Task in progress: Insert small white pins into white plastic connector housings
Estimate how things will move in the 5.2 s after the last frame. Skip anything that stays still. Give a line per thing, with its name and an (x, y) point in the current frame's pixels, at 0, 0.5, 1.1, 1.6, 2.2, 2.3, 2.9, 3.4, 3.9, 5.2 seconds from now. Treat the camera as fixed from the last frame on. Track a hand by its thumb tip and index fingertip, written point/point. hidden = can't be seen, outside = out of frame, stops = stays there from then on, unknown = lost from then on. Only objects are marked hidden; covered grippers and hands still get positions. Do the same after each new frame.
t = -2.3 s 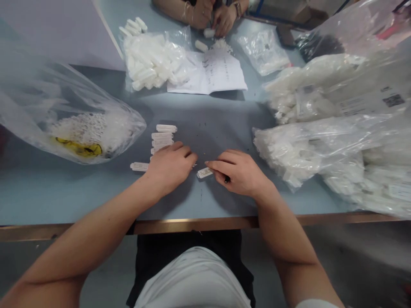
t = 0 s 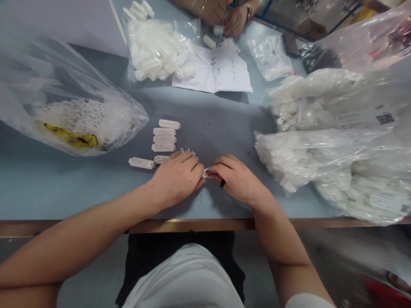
black tweezers: (222, 183) (221, 187) (222, 187) (227, 180) (224, 172) (223, 172) (230, 183) (231, 181) (226, 176) (227, 177)
left hand: (205, 177)/(197, 174) (205, 176)/(197, 173) (208, 177)/(197, 176) (210, 179)/(198, 180) (208, 177)/(200, 179) (208, 177)/(199, 179) (205, 175)/(196, 175) (204, 177)/(198, 167) (194, 160)/(190, 163) (205, 182)/(201, 167)
right hand: (212, 174)/(208, 176) (214, 174)/(207, 176) (215, 175)/(210, 178) (220, 174)/(215, 181) (213, 179)/(217, 178) (212, 179)/(216, 177) (216, 176)/(208, 175) (220, 172)/(210, 168) (224, 163)/(213, 158) (217, 173)/(215, 176)

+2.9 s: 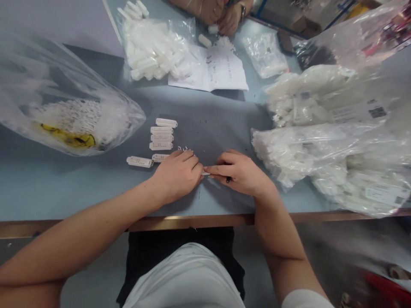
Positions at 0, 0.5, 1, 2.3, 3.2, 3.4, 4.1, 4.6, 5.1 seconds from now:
black tweezers: (228, 179) (229, 177) (224, 172) (225, 173) (220, 175) (222, 172) (239, 152) (244, 151) (247, 149)
left hand: (203, 171)/(194, 173) (202, 174)/(196, 164) (191, 157)/(188, 160) (204, 178)/(199, 164) (206, 173)/(196, 172) (206, 173)/(197, 174) (201, 172)/(200, 166) (199, 172)/(203, 171) (201, 171)/(205, 169)
right hand: (213, 172)/(206, 172) (217, 168)/(207, 165) (222, 160)/(211, 155) (215, 169)/(212, 173) (215, 172)/(212, 178) (214, 173)/(212, 175) (223, 149)/(224, 152) (228, 146)/(228, 150) (232, 143)/(231, 148)

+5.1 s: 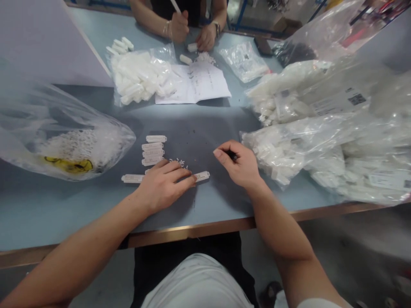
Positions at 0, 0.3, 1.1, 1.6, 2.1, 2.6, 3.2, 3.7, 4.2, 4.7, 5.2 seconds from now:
black tweezers: (231, 155) (229, 157) (232, 156) (230, 168) (225, 166) (222, 165) (221, 165) (220, 169) (218, 170) (217, 169) (214, 171)
right hand: (215, 151)/(217, 156) (214, 152)/(215, 157) (228, 147)/(219, 154) (216, 160)/(209, 158) (211, 160)/(210, 162) (209, 160)/(210, 162) (211, 160)/(208, 161) (206, 174)/(208, 175) (204, 175)/(206, 176) stops

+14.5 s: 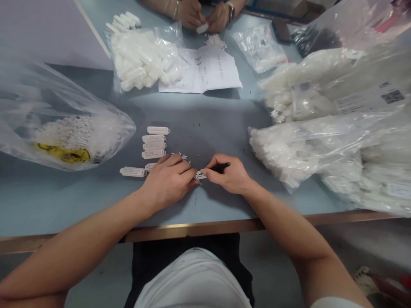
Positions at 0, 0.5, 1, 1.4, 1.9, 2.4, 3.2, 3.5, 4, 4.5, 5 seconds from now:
black tweezers: (220, 167) (220, 168) (219, 168) (229, 163) (228, 165) stops
left hand: (198, 180)/(192, 175) (198, 180)/(191, 176) (198, 180)/(192, 175) (198, 180)/(196, 166) (197, 177)/(194, 171) stops
right hand: (203, 171)/(209, 173) (202, 173)/(208, 174) (203, 171)/(209, 173) (212, 167)/(218, 169) (212, 170)/(219, 172) (211, 170)/(218, 172) stops

